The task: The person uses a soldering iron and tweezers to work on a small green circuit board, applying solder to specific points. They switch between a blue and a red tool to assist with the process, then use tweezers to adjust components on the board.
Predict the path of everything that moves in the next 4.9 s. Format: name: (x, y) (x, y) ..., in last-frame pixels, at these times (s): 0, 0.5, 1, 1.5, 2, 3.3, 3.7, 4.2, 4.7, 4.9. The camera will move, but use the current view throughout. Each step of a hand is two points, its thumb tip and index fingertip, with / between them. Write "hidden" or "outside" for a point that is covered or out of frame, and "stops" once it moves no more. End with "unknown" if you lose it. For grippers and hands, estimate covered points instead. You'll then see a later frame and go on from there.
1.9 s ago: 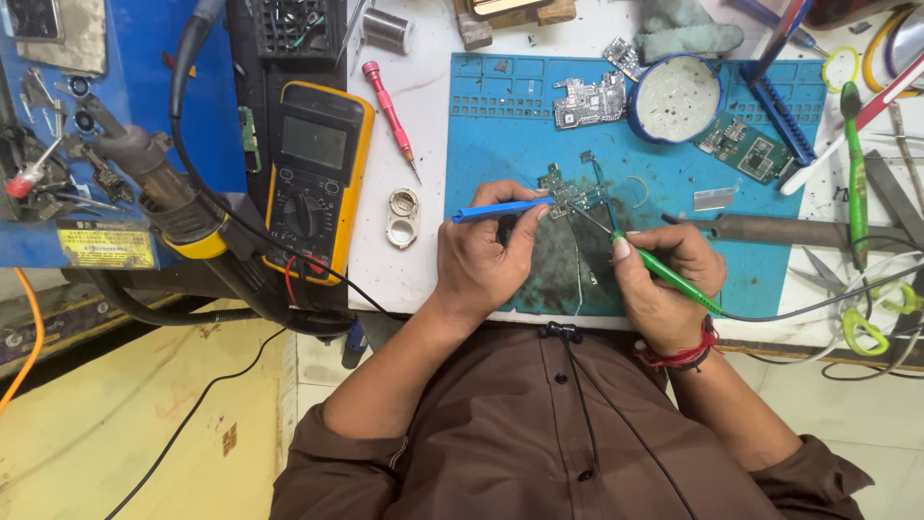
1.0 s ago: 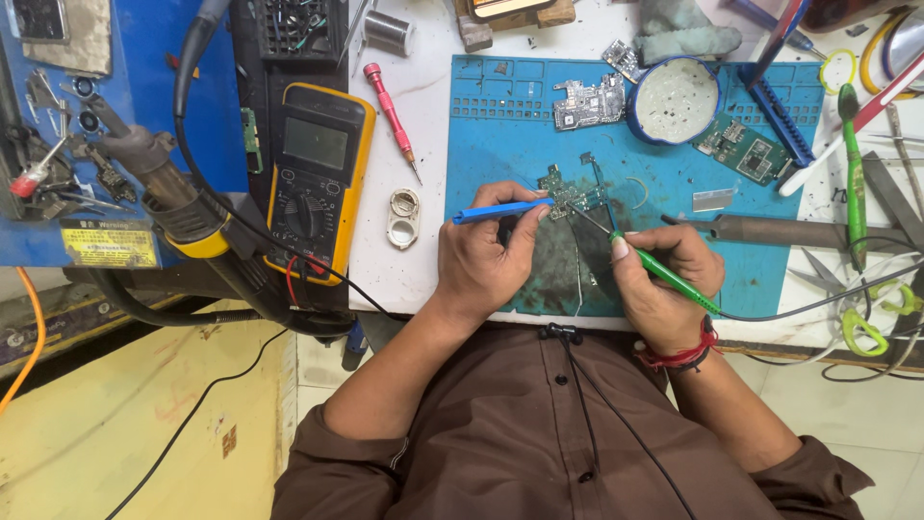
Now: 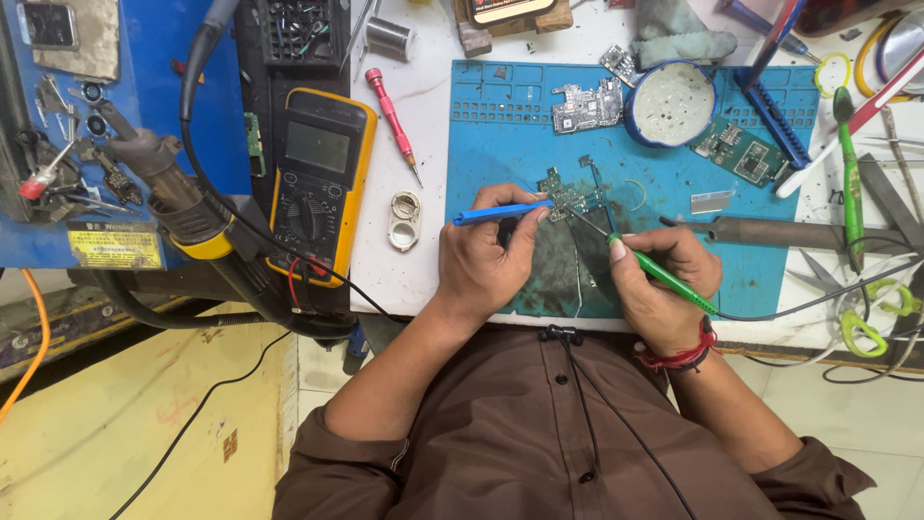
green-handled soldering iron: (648, 266) (649, 266) (649, 266) (650, 267) (660, 263) (657, 264) (655, 265) (658, 264) (623, 252) (613, 246)
blue utility knife: (502, 211) (503, 211) (503, 211) (502, 210) (503, 210) (503, 211) (503, 212) (502, 212) (486, 218) (483, 220)
right hand: (619, 242)/(630, 242) (619, 243)/(632, 243) (619, 241)/(632, 243) (620, 244)/(633, 243) (634, 242)/(648, 240) (631, 243)/(644, 240) (629, 243)/(642, 240) (632, 241)/(645, 240) (599, 250)/(606, 217) (599, 254)/(592, 218)

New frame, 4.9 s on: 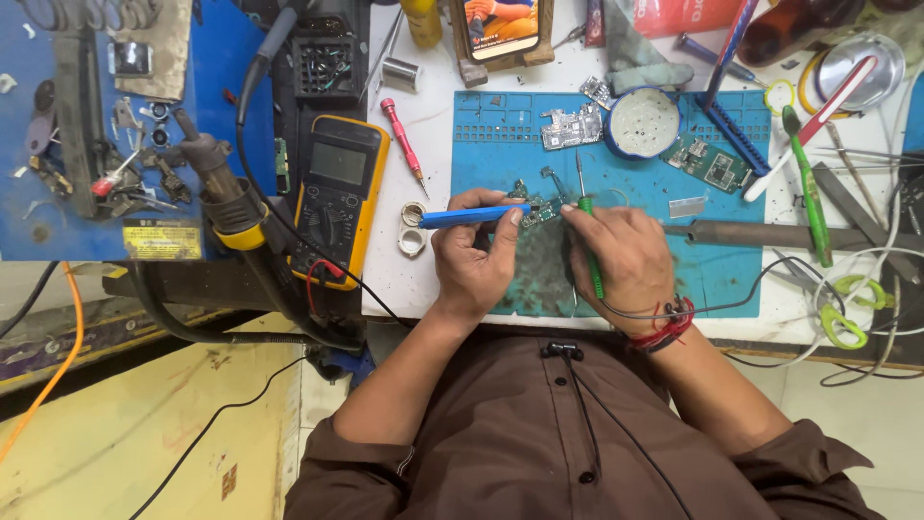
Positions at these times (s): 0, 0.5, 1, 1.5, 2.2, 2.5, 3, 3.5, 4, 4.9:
green-handled soldering iron: (589, 234) (640, 265) (821, 322) (617, 262) (611, 269) stops
right hand: (579, 244)/(568, 209) (616, 265)/(622, 228) (825, 316)/(817, 301) (591, 246)/(603, 237) (583, 251)/(594, 249) stops

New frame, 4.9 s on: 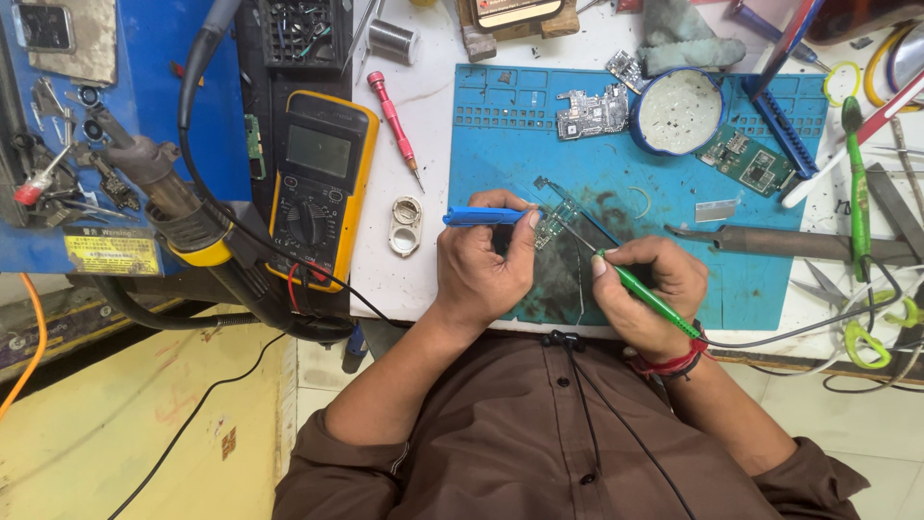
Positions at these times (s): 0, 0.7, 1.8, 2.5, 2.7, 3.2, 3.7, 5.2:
green-handled soldering iron: (631, 282) (634, 285) (634, 284) (628, 281) (628, 281) (628, 282) (645, 271) (658, 274)
blue utility knife: (491, 215) (492, 215) (491, 215) (491, 215) (491, 215) (491, 215) (486, 198) (495, 124)
red precision screwdriver: (396, 127) (396, 127) (396, 127) (396, 127) (396, 127) (396, 127) (396, 127) (628, 92)
left hand: (532, 214)/(525, 208) (533, 214)/(526, 210) (533, 214)/(523, 208) (531, 213)/(524, 206) (532, 212)/(525, 208) (532, 212)/(525, 208) (535, 202)/(519, 181) (647, 108)/(635, 87)
right hand: (602, 258)/(615, 257) (604, 261)/(618, 262) (603, 259)/(617, 260) (599, 258)/(612, 258) (598, 257)/(611, 256) (598, 258)/(611, 257) (620, 249)/(631, 244) (630, 253)/(642, 248)

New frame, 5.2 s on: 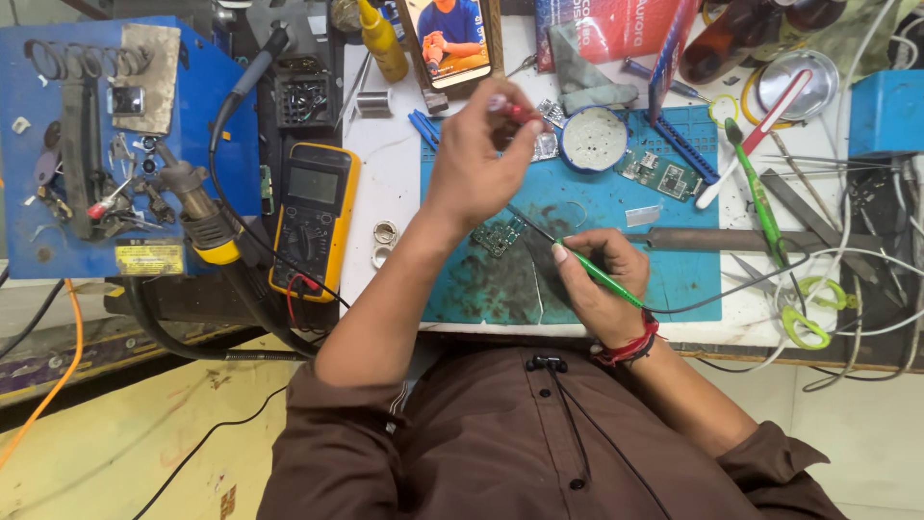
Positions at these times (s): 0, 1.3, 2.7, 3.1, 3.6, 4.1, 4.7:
green-handled soldering iron: (586, 264) (582, 271) (569, 272) stops
red precision screwdriver: (520, 114) (502, 148) (458, 235) stops
left hand: (537, 126)/(525, 112) (507, 155)/(502, 135) (471, 232)/(459, 225) stops
right hand: (561, 250)/(570, 245) (558, 257)/(566, 253) (544, 257)/(554, 254) stops

